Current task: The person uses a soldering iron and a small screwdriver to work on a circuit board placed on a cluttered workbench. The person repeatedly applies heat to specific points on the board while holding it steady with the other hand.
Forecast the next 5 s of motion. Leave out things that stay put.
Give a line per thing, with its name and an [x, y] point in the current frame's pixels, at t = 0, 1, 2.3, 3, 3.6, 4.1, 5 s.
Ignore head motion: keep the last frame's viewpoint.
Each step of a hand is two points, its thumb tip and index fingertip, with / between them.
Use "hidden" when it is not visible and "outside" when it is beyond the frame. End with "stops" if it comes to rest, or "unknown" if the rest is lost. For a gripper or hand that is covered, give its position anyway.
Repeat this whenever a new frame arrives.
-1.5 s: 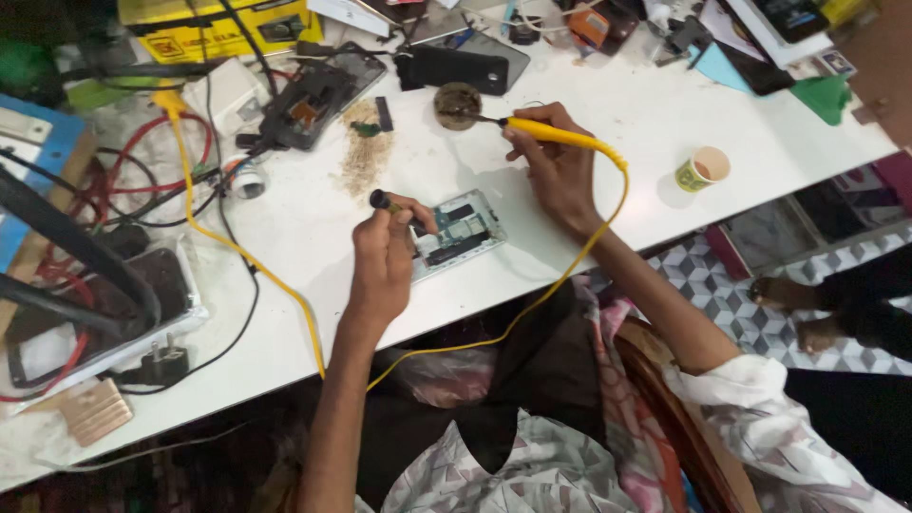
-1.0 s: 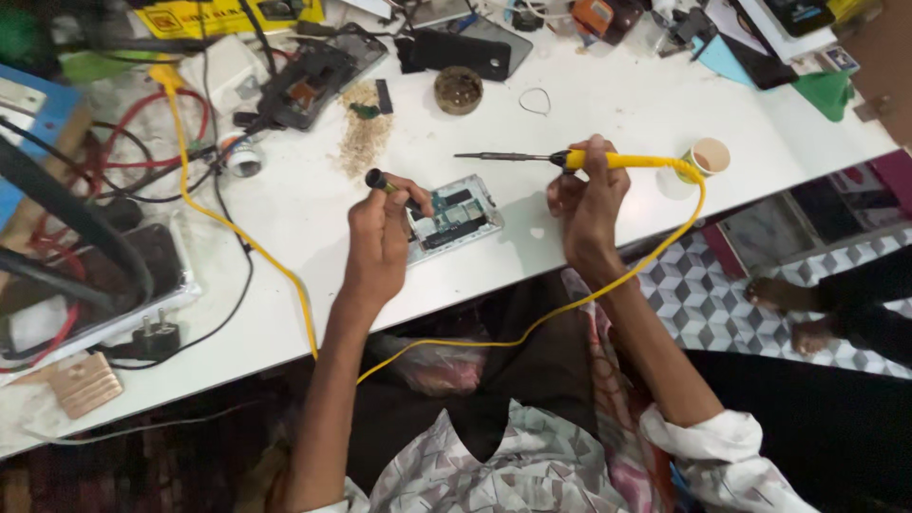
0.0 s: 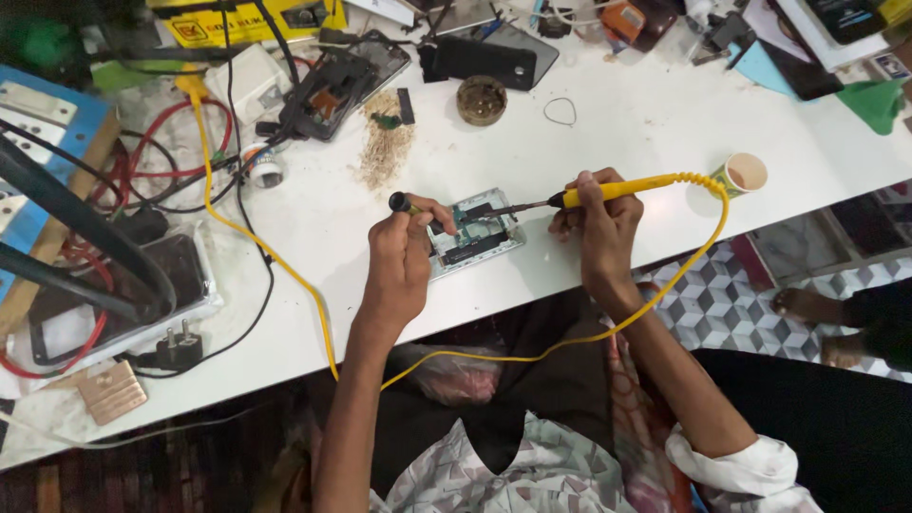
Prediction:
yellow soldering iron: [576, 198] [574, 199] [577, 113] [583, 184] [575, 186] [574, 188] [591, 157]
right hand: [587, 177]/[574, 197] [586, 177]/[572, 197] [560, 110]/[560, 109] [592, 161]/[582, 185] [585, 162]/[574, 187] [583, 161]/[575, 187] [609, 141]/[592, 158]

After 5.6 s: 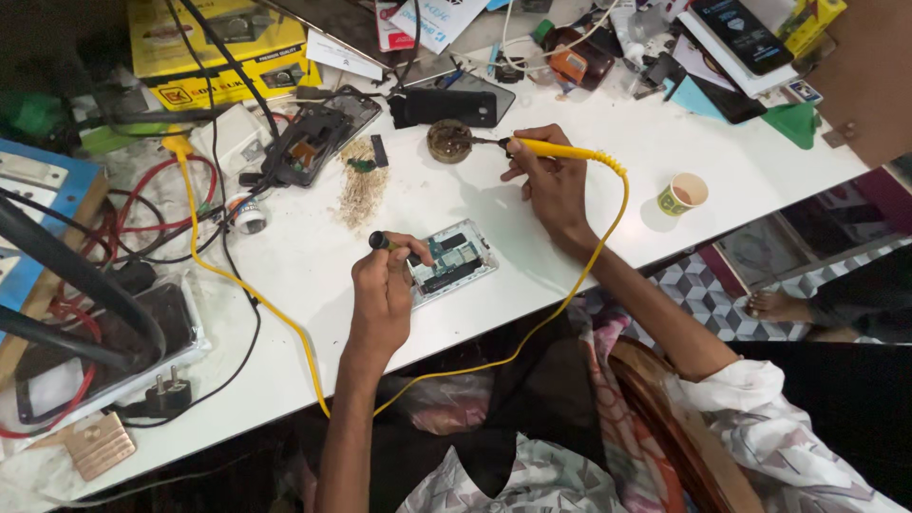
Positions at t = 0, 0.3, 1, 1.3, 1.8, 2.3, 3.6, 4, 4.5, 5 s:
yellow soldering iron: [530, 147] [534, 142] [546, 229] [544, 230] [543, 227] [545, 227] [548, 145] [534, 153] [537, 151] [584, 218]
right hand: [515, 144]/[516, 139] [526, 137]/[526, 138] [556, 205]/[552, 229] [555, 203]/[548, 226] [553, 205]/[546, 228] [554, 205]/[546, 228] [547, 138]/[540, 138] [537, 150]/[524, 146] [539, 146]/[532, 139] [609, 197]/[583, 215]

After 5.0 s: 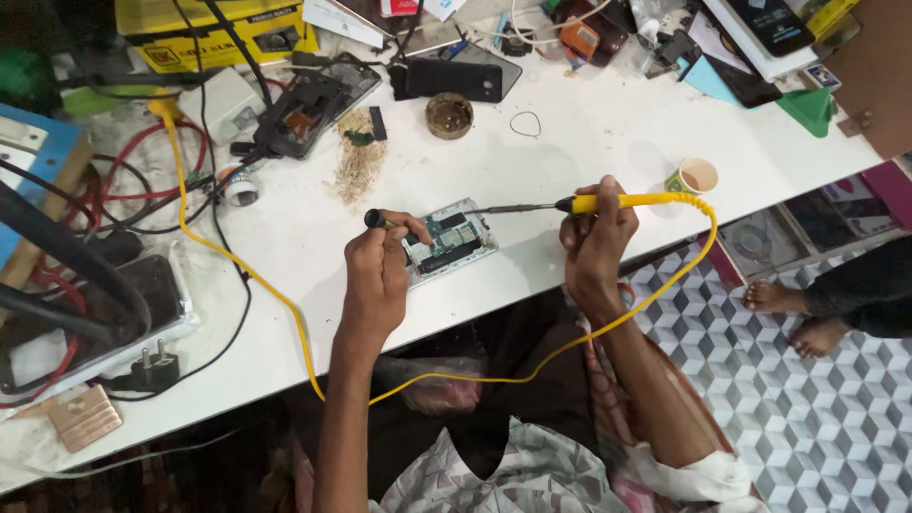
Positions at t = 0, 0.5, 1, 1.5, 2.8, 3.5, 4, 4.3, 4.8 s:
yellow soldering iron: [584, 204] [563, 209] [561, 208] [560, 208] [511, 187] [520, 137] [578, 154] [563, 208] [550, 210]
right hand: [611, 183]/[583, 201] [588, 184]/[558, 202] [582, 182]/[557, 200] [581, 184]/[557, 203] [503, 166]/[507, 198] [520, 135]/[514, 126] [580, 151]/[565, 151] [579, 189]/[562, 206] [568, 188]/[549, 207]

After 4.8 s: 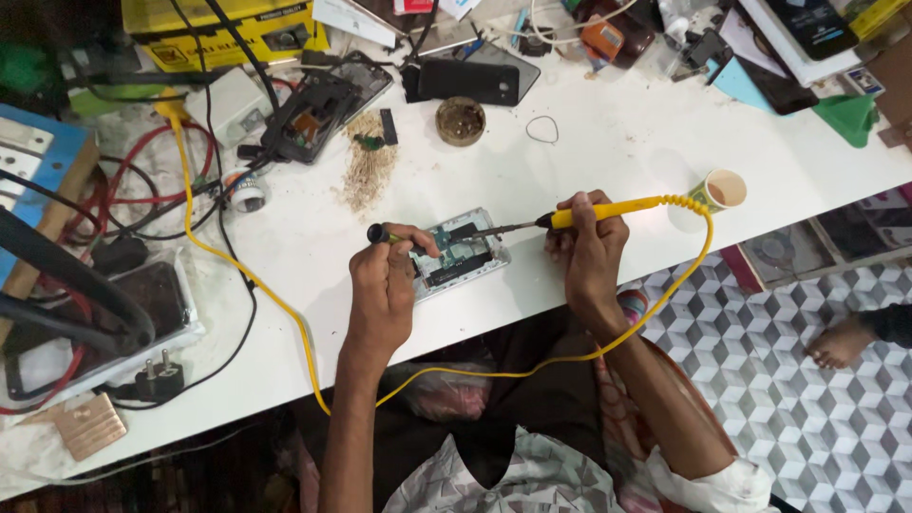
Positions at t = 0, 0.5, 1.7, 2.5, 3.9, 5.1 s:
yellow soldering iron: [564, 218] [560, 219] [547, 139] [590, 167] [559, 199] [556, 231]
right hand: [583, 196]/[563, 215] [575, 194]/[563, 212] [539, 136]/[542, 126] [612, 139]/[592, 158] [581, 171]/[561, 194] [564, 210]/[562, 226]

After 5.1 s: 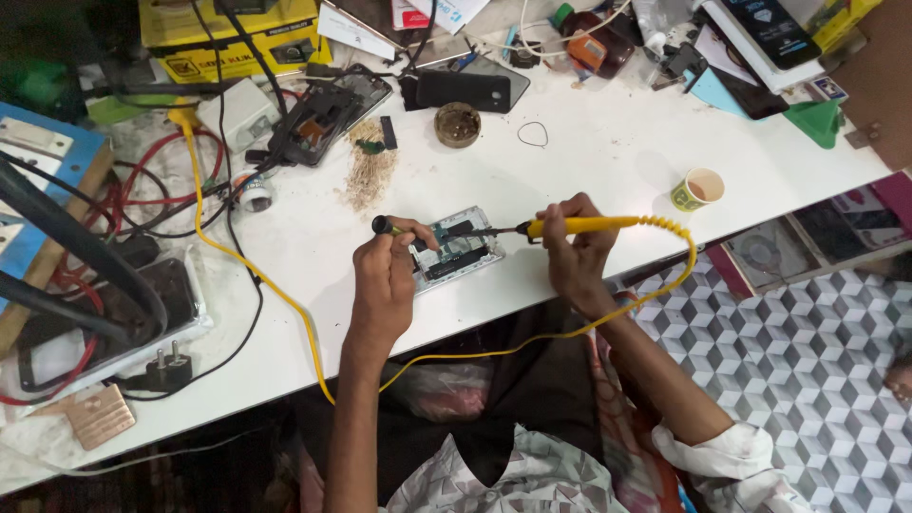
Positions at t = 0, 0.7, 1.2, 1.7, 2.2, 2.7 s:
yellow soldering iron: [546, 227] [547, 219] [561, 169] [537, 136] [568, 154] [550, 215]
right hand: [553, 206]/[552, 222] [567, 194]/[550, 213] [562, 162]/[561, 160] [531, 134]/[530, 130] [588, 137]/[574, 152] [568, 193]/[555, 211]

